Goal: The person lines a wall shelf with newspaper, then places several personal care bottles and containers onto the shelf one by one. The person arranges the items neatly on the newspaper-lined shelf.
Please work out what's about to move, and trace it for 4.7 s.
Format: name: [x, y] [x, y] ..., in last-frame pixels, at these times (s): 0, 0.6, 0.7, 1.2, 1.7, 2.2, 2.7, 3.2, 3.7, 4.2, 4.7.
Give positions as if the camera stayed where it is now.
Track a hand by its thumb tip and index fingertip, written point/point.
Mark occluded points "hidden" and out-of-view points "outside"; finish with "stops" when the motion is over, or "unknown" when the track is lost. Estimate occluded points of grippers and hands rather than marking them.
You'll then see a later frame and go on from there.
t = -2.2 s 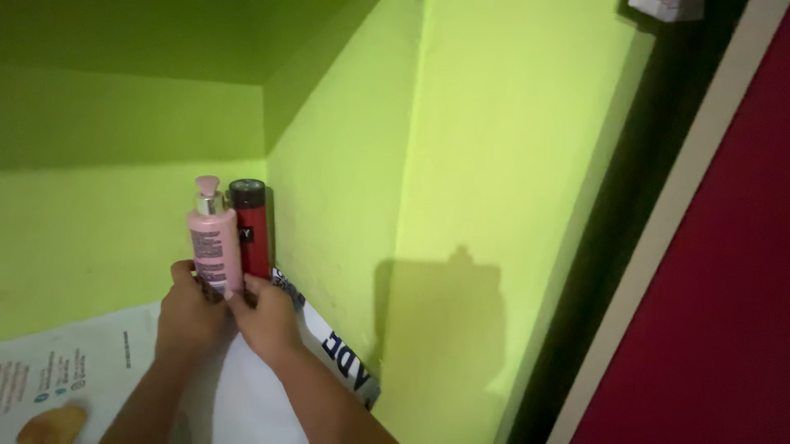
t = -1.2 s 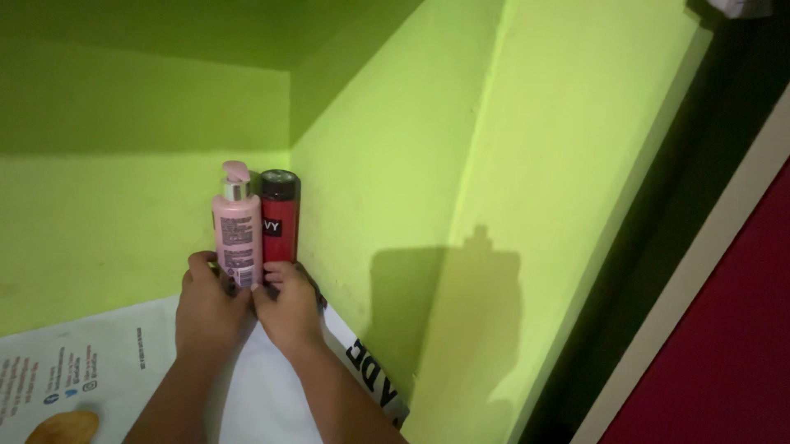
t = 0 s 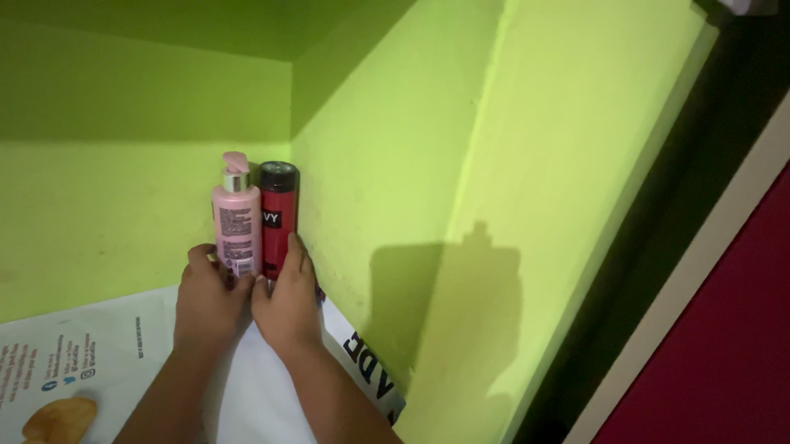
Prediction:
pink pump lotion bottle: [237, 224] [279, 220] stops
left hand: [251, 276]/[211, 251] [243, 268]/[192, 250] [244, 268]/[191, 250] [233, 283]/[176, 261] [205, 308]/[145, 289] [161, 332]/[100, 321] [148, 357]/[64, 357] [180, 428]/[68, 436] outside unknown
right hand: [260, 279]/[297, 234] [262, 277]/[286, 241] [262, 277]/[283, 243] [240, 290]/[259, 257] [212, 317]/[231, 285] [173, 340]/[190, 305] [165, 368]/[182, 321] [200, 432]/[211, 372] outside outside unknown

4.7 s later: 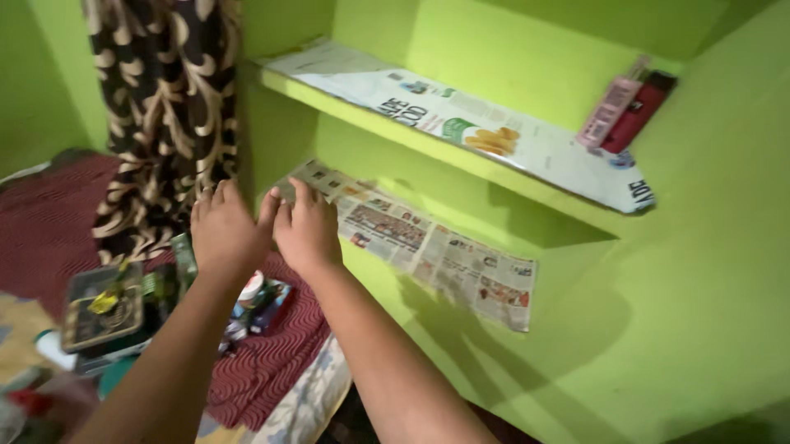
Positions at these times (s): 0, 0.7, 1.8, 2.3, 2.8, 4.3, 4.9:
left hand: [275, 195]/[228, 181] [50, 267]/outside outside [10, 296]/outside [18, 314]/outside outside outside
right hand: [284, 203]/[293, 179] [56, 285]/[76, 251] outside [18, 298]/[43, 276] [29, 307]/[47, 289] outside outside

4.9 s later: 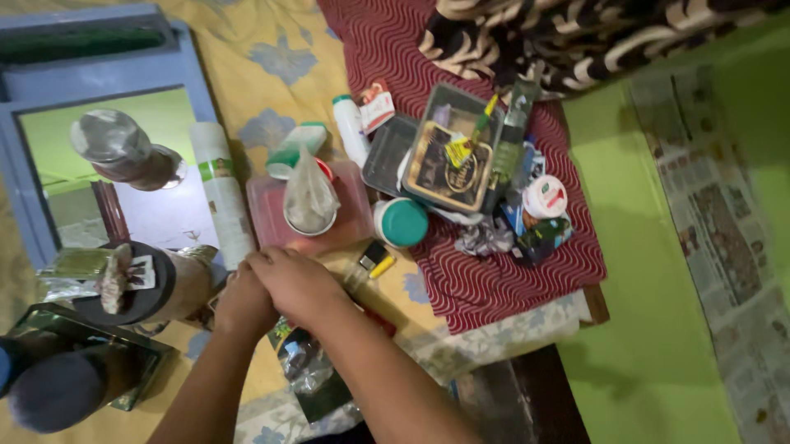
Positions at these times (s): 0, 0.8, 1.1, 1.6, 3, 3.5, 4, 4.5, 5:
red and black Wild Stone deodorant can: [374, 323] [385, 311] [381, 312] [378, 311] [521, 294] outside outside outside outside
left hand: [273, 299]/[266, 267] [365, 305]/[348, 286] [363, 303]/[346, 283] [360, 291]/[344, 271] [439, 263]/[445, 235] outside/[503, 394] outside outside outside
right hand: [279, 294]/[252, 263] [383, 323]/[391, 300] [374, 337]/[382, 310] [368, 337]/[376, 311] [479, 239]/[479, 207] [514, 263]/[485, 241] [736, 409]/[706, 346] outside outside

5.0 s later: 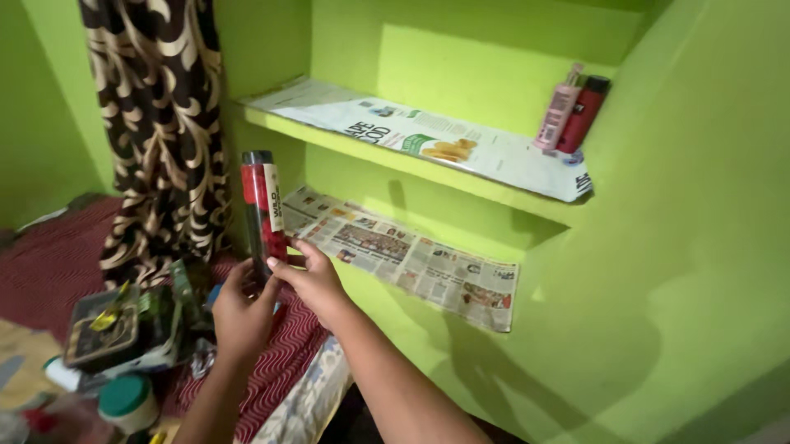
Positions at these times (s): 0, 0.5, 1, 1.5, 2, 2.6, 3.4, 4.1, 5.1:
red and black Wild Stone deodorant can: [264, 216] [331, 127] [393, 97] [469, 57] [503, 70] [494, 78] [505, 68] [526, 66] [524, 68]
left hand: [278, 275]/[260, 260] [334, 188]/[325, 177] [394, 154]/[384, 144] [463, 111]/[451, 105] [492, 118]/[481, 117] [483, 121]/[474, 118] [498, 109]/[493, 104] [517, 109]/[512, 102] [505, 105]/[495, 99]
right hand: [272, 262]/[275, 241] [331, 177]/[344, 161] [391, 144]/[403, 134] [457, 105]/[466, 95] [485, 114]/[491, 109] [480, 121]/[489, 115] [497, 110]/[510, 102] [516, 106]/[530, 99] [508, 105]/[523, 96]

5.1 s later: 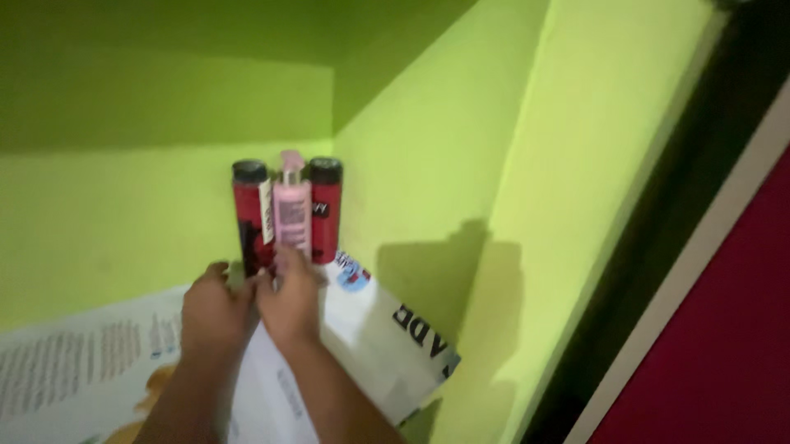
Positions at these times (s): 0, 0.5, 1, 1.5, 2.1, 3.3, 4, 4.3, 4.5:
left hand: [255, 274]/[225, 264] [229, 303]/[193, 287] [223, 341]/[171, 315] outside outside unknown
right hand: [263, 272]/[278, 246] [243, 303]/[243, 290] [241, 343]/[230, 326] outside outside unknown

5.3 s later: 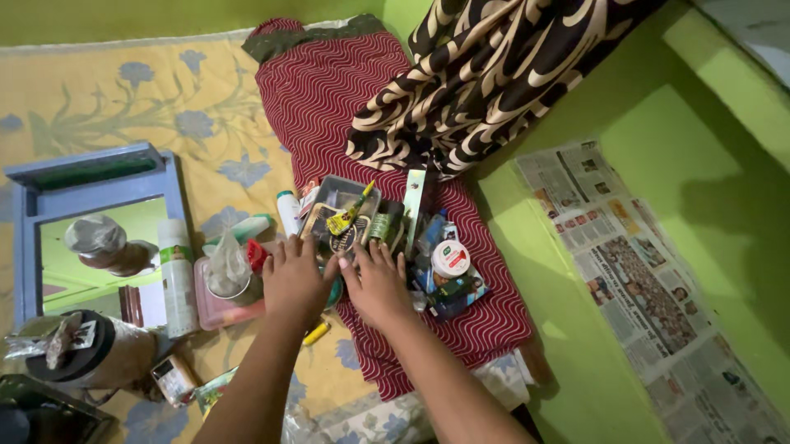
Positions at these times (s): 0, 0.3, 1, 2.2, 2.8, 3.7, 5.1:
white spray can with green band: [176, 279] [176, 279] [176, 279] [176, 279] [186, 260] [139, 177] [167, 179]
left hand: [337, 259]/[306, 233] [338, 254]/[304, 229] [282, 263]/[253, 243] [166, 267]/[147, 266] [190, 258]/[162, 256] [140, 206]/[99, 172] [194, 239]/[133, 191]
right hand: [343, 260]/[358, 242] [342, 256]/[361, 236] [281, 268]/[290, 241] [160, 261]/[164, 237] [177, 257]/[190, 248] [119, 159]/[150, 160] [144, 56]/[177, 29]

